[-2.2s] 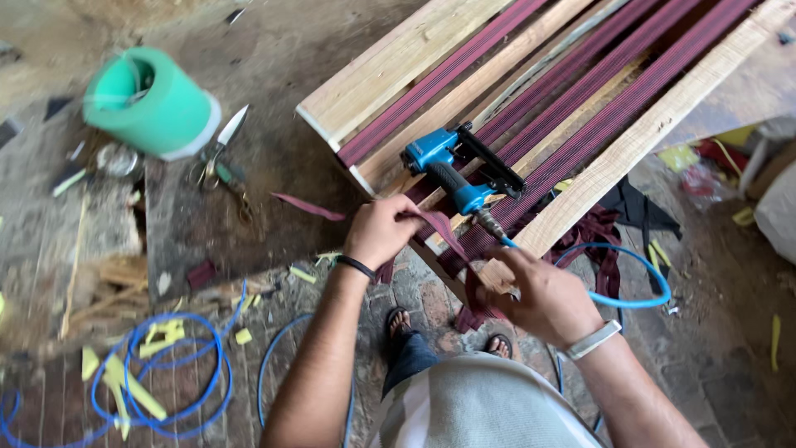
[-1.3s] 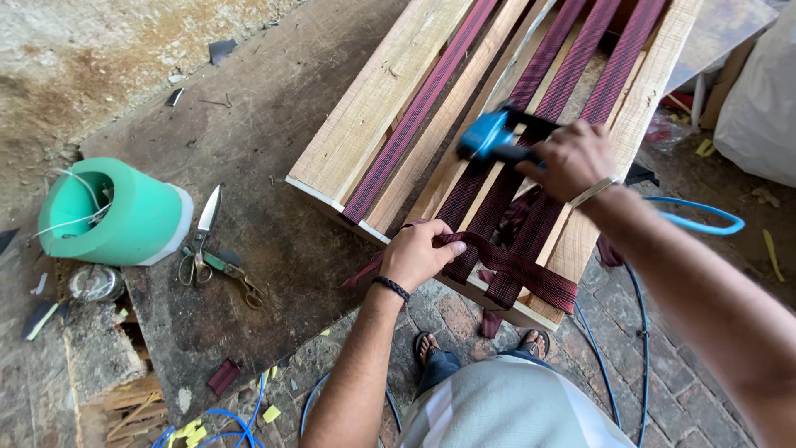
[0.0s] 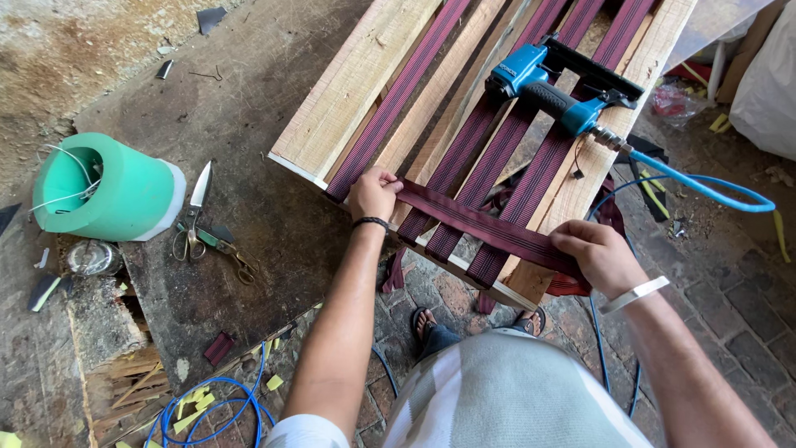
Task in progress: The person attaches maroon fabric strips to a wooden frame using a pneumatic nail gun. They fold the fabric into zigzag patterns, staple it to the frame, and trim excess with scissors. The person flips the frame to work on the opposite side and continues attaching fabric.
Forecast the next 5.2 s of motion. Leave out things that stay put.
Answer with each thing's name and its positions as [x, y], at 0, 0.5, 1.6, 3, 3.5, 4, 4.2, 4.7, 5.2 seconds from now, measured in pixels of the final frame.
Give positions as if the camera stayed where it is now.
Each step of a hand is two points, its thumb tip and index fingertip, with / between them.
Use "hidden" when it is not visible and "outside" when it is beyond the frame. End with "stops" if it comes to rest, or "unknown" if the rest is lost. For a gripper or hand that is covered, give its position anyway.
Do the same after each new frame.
blue pneumatic staple gun: [555, 90] [555, 90] [555, 90] [555, 90] [555, 90] [565, 91] [539, 93] [594, 46] [605, 17]
long maroon fabric strip: [479, 224] [482, 233] [481, 230] [497, 224] [526, 202] [565, 166] [567, 168] [563, 168] [574, 154]
left hand: [399, 185]/[393, 182] [398, 189]/[389, 190] [399, 188]/[392, 187] [412, 175]/[402, 175] [438, 152]/[439, 155] [510, 143]/[502, 141] [502, 142]/[495, 139] [496, 134]/[490, 133] [531, 99]/[530, 92]
right hand: [556, 236]/[546, 240] [563, 268]/[567, 276] [562, 264]/[563, 272] [589, 260]/[589, 264] [618, 223]/[619, 228] [589, 129]/[591, 85] [569, 127]/[567, 80] [630, 77]/[634, 36] [642, 37]/outside

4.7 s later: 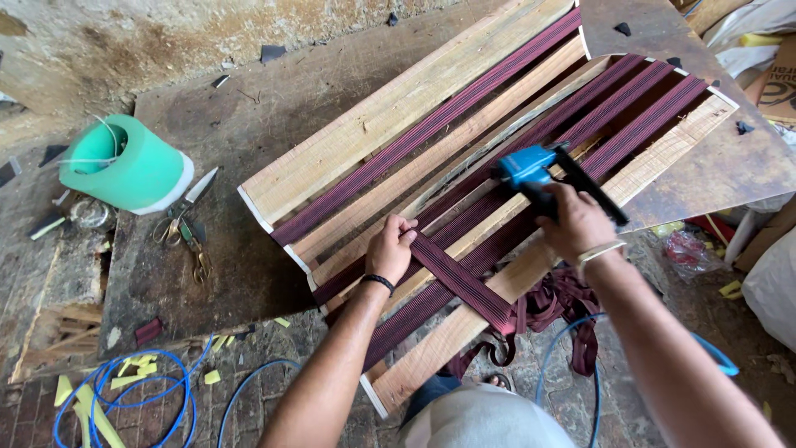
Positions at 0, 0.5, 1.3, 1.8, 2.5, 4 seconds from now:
blue pneumatic staple gun: [547, 182] [573, 157] [547, 155] [550, 155] [686, 99] hidden
long maroon fabric strip: [463, 283] [489, 273] [483, 273] [485, 272] [487, 259] [585, 274]
left hand: [413, 230]/[406, 227] [465, 210]/[465, 203] [451, 198]/[451, 194] [455, 196]/[452, 192] [463, 189]/[461, 183] [531, 287]/[518, 262]
right hand: [539, 223]/[552, 188] [570, 191]/[577, 155] [567, 193]/[553, 159] [563, 194]/[553, 155] [685, 146]/[701, 111] [437, 147]/[393, 90]

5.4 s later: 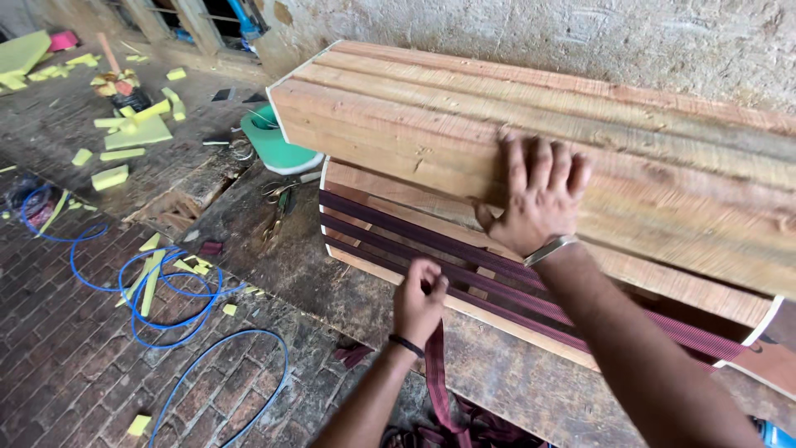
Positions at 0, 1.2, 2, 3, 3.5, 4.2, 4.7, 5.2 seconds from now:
blue pneumatic staple gun: [776, 436] [776, 436] [776, 436] [776, 436] [776, 436] [776, 436] outside outside
long maroon fabric strip: [435, 367] [436, 430] outside [415, 413] outside outside [639, 424] [633, 432]
slatted wooden frame: [522, 199] [566, 237] [520, 370] [473, 271] [477, 273] [419, 248] stops
left hand: [446, 275]/[438, 271] [443, 302]/[454, 272] outside [395, 380]/[402, 370] [429, 405]/[443, 412] [683, 418]/[680, 403] [646, 329]/[631, 323] [649, 331]/[640, 315]
right hand: [482, 202]/[517, 133] [559, 229]/[626, 164] outside [437, 379]/[472, 361] [452, 381]/[470, 360] [697, 443]/[696, 446] outside outside

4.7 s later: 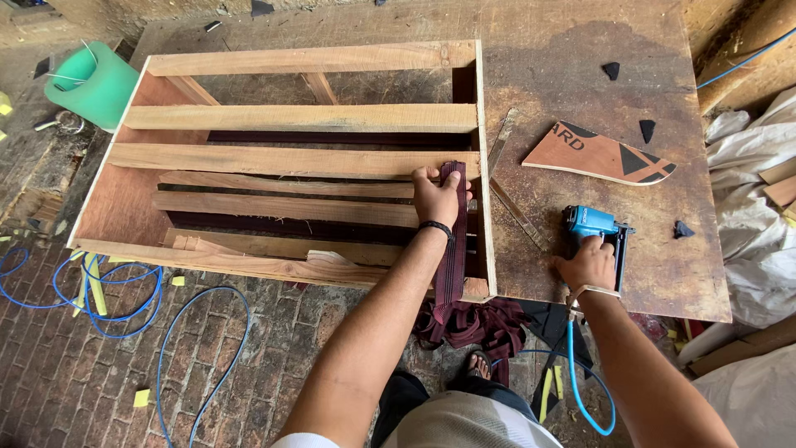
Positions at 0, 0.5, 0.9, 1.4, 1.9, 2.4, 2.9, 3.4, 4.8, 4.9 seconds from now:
blue pneumatic staple gun: [597, 241] [571, 212] [495, 171] [480, 156] [480, 159] [502, 201] [499, 331] [481, 328] [472, 213] [443, 181]
long maroon fabric strip: [453, 249] [459, 256] [468, 259] [470, 246] [460, 239] [470, 232] [464, 225] [487, 220] [439, 200] [425, 183]
left hand: [454, 172]/[442, 171] [462, 172]/[456, 161] [461, 170]/[452, 159] [476, 211]/[468, 201] [476, 293]/[487, 303] [476, 312]/[485, 325] [464, 313]/[472, 322] [491, 317]/[490, 323] [404, 132]/[411, 135] [403, 134]/[410, 136]
right hand: [551, 262]/[593, 245] [553, 236]/[565, 224] [484, 191]/[490, 191] [478, 183]/[487, 188] [475, 177]/[486, 184] [485, 222]/[498, 199] [477, 346]/[487, 355] [460, 343]/[467, 353] [450, 235]/[460, 242] [428, 208]/[436, 215]

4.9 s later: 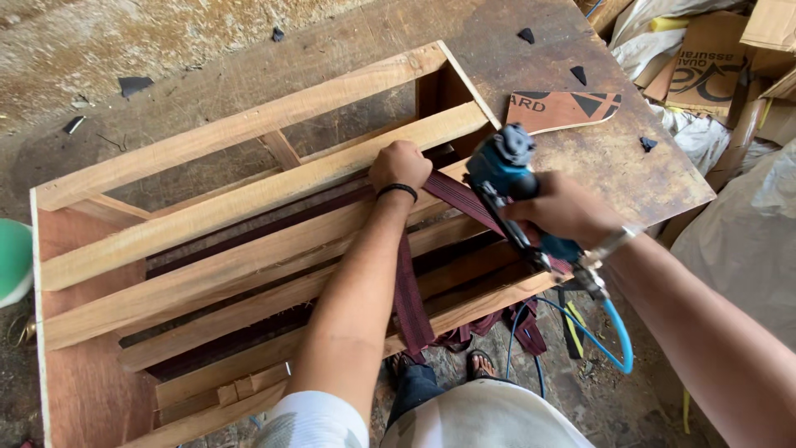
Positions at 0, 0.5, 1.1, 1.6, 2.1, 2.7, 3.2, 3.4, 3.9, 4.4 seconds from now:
blue pneumatic staple gun: [512, 187] [477, 191] [533, 250] [551, 297] [540, 312] [526, 343] [512, 280] [511, 272] [517, 262] [420, 213]
long maroon fabric strip: [458, 199] [419, 283] [417, 291] [455, 249] [447, 256] [461, 242] [454, 273] [461, 272] [430, 249] [430, 252]
left hand: [416, 163]/[420, 163] [422, 165]/[426, 164] [429, 167]/[435, 165] [489, 303]/[498, 302] [474, 325]/[486, 327] [483, 325]/[504, 321] [441, 385]/[420, 352] [370, 370]/[389, 366] [372, 177]/[375, 172] [369, 182]/[371, 179]
right hand: [509, 217]/[518, 221] [470, 213]/[482, 220] [519, 273]/[533, 284] [528, 319]/[535, 319] [536, 344]/[548, 343] [518, 377]/[539, 384] [505, 311]/[524, 315] [505, 305]/[522, 306] [517, 298]/[535, 303] [410, 236]/[426, 240]

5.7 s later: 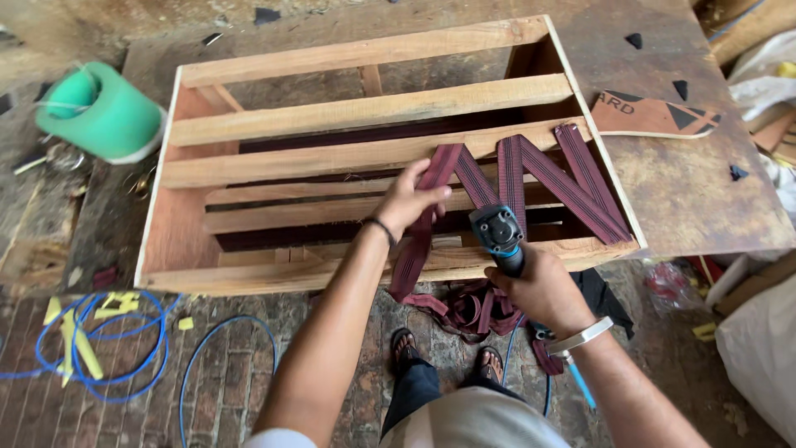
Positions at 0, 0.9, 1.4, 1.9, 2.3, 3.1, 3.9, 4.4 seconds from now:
blue pneumatic staple gun: [501, 239] [506, 243] [509, 288] [502, 286] [491, 284] [486, 202] [451, 174] [416, 153]
long maroon fabric strip: [423, 218] [461, 222] [463, 208] [468, 205] [470, 199] [447, 205] [434, 211] [434, 208]
left hand: [445, 190]/[429, 161] [470, 297]/[479, 304] [469, 282]/[479, 290] [475, 283]/[483, 291] [478, 283]/[484, 286] [325, 199]/[334, 212] [380, 124]/[386, 104] [379, 121]/[381, 105]
right hand: [491, 275]/[503, 261] [481, 268]/[499, 273] [496, 316]/[508, 320] [485, 312]/[503, 325] [478, 310]/[492, 319] [476, 234]/[495, 244] [437, 200]/[448, 203] [405, 177]/[417, 182]

